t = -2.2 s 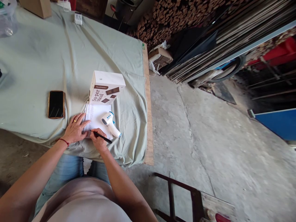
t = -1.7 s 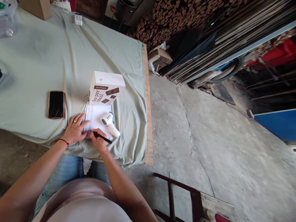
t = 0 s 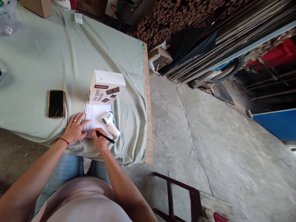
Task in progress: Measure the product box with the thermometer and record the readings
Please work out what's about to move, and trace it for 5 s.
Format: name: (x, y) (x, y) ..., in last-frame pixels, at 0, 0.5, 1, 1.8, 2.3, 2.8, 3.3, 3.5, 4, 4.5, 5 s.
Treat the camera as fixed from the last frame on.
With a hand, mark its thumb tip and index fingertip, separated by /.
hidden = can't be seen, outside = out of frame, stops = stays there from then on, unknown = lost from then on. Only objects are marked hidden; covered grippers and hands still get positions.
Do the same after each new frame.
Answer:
black pen: (105, 136) (93, 134) (93, 134) (93, 134) (93, 134) (93, 134) (90, 142) (99, 132) (104, 139) (102, 138) (101, 139)
white and blue infrared thermometer: (111, 123) (108, 119) (113, 95) (108, 91) (110, 92) (108, 113) (111, 120) stops
white Super Meal product box: (106, 88) (104, 89) (101, 85) (101, 84) (103, 82) (105, 85) (107, 88) stops
left hand: (86, 131)/(90, 122) (92, 105)/(86, 91) (88, 97)/(86, 92) (88, 99)/(86, 92) (88, 98)/(86, 91) (90, 101)/(85, 91) (86, 110)/(86, 100) (84, 121)/(87, 113) (85, 133)/(87, 123) stops
right hand: (94, 131)/(92, 131) (105, 125)/(105, 118) (110, 99)/(105, 99) (104, 95)/(106, 92) (105, 95)/(105, 92) (105, 117)/(107, 112) (96, 133)/(92, 133) (101, 132)/(99, 132) (93, 133)/(93, 133) (92, 135)/(91, 135) (92, 135)/(91, 135)

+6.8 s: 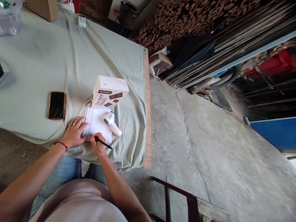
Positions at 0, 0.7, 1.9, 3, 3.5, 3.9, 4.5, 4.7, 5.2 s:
black pen: (103, 142) (90, 136) (90, 136) (90, 136) (90, 136) (96, 137) (99, 143) (102, 145) (101, 145)
white and blue infrared thermometer: (112, 123) (109, 120) (114, 103) (115, 102) (110, 124) (113, 126) stops
white Super Meal product box: (109, 93) (109, 93) (104, 87) (104, 86) (110, 94) (112, 93) stops
left hand: (85, 135)/(88, 125) (86, 117)/(84, 106) (88, 100)/(88, 94) (89, 101)/(87, 94) (91, 109)/(91, 99) (85, 130)/(88, 124) (85, 136)/(89, 129) stops
right hand: (93, 137)/(92, 138) (107, 128)/(108, 120) (113, 105)/(110, 104) (114, 105)/(111, 103) (105, 128)/(106, 124) (95, 134)/(92, 127) (94, 138)/(92, 129) (94, 137)/(91, 134) (89, 138)/(89, 137)

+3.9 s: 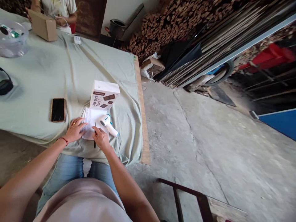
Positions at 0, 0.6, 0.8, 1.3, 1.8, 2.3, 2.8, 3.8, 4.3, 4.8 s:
black pen: (95, 136) (97, 139) (100, 142) (99, 142) (99, 143) (99, 143) (100, 142) (98, 140) (94, 131) (94, 131)
white and blue infrared thermometer: (109, 125) (109, 125) (109, 125) (109, 125) (109, 125) (109, 125) (109, 125) (109, 125) (117, 113) (114, 116)
white Super Meal product box: (104, 96) (104, 96) (104, 96) (104, 96) (104, 96) (104, 96) (104, 96) (104, 96) (103, 92) (102, 87)
left hand: (85, 130)/(88, 125) (85, 136)/(88, 129) stops
right hand: (95, 134)/(91, 128) (93, 136)/(91, 129) (93, 136)/(90, 133) (89, 137)/(88, 137) (89, 138)/(88, 137) (90, 138)/(89, 138) (91, 137)/(89, 137) (95, 134)/(92, 130) (101, 123)/(106, 113) (108, 124)/(113, 116)

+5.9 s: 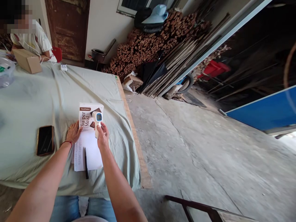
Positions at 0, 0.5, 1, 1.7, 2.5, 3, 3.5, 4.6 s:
black pen: (86, 163) (86, 163) (86, 163) (93, 174) (95, 173) stops
white and blue infrared thermometer: (98, 121) (98, 121) (99, 146) (101, 150) stops
white Super Meal product box: (91, 117) (91, 116) (95, 120) (96, 123) stops
left hand: (81, 127)/(79, 121) (82, 127)/(80, 121) (85, 132)/(81, 121) (78, 169)/(82, 160) stops
right hand: (98, 125)/(98, 122) (98, 125)/(98, 121) (96, 153)/(98, 149) (88, 168)/(87, 163) (84, 169)/(83, 170) stops

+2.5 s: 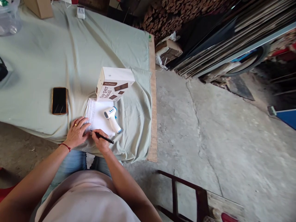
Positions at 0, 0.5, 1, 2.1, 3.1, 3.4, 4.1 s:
black pen: (103, 137) (105, 138) (104, 137) (104, 138) (105, 137) (105, 137) (98, 129)
left hand: (88, 132)/(91, 125) (88, 132)/(91, 125) (88, 131)/(91, 125) (88, 132)/(92, 125) (88, 132)/(92, 125) (88, 131)/(91, 125) (89, 111)/(87, 103)
right hand: (93, 132)/(92, 133) (94, 132)/(93, 133) (94, 132)/(93, 133) (94, 132)/(93, 133) (95, 131)/(94, 133) (95, 131)/(94, 133) (105, 122)/(102, 115)

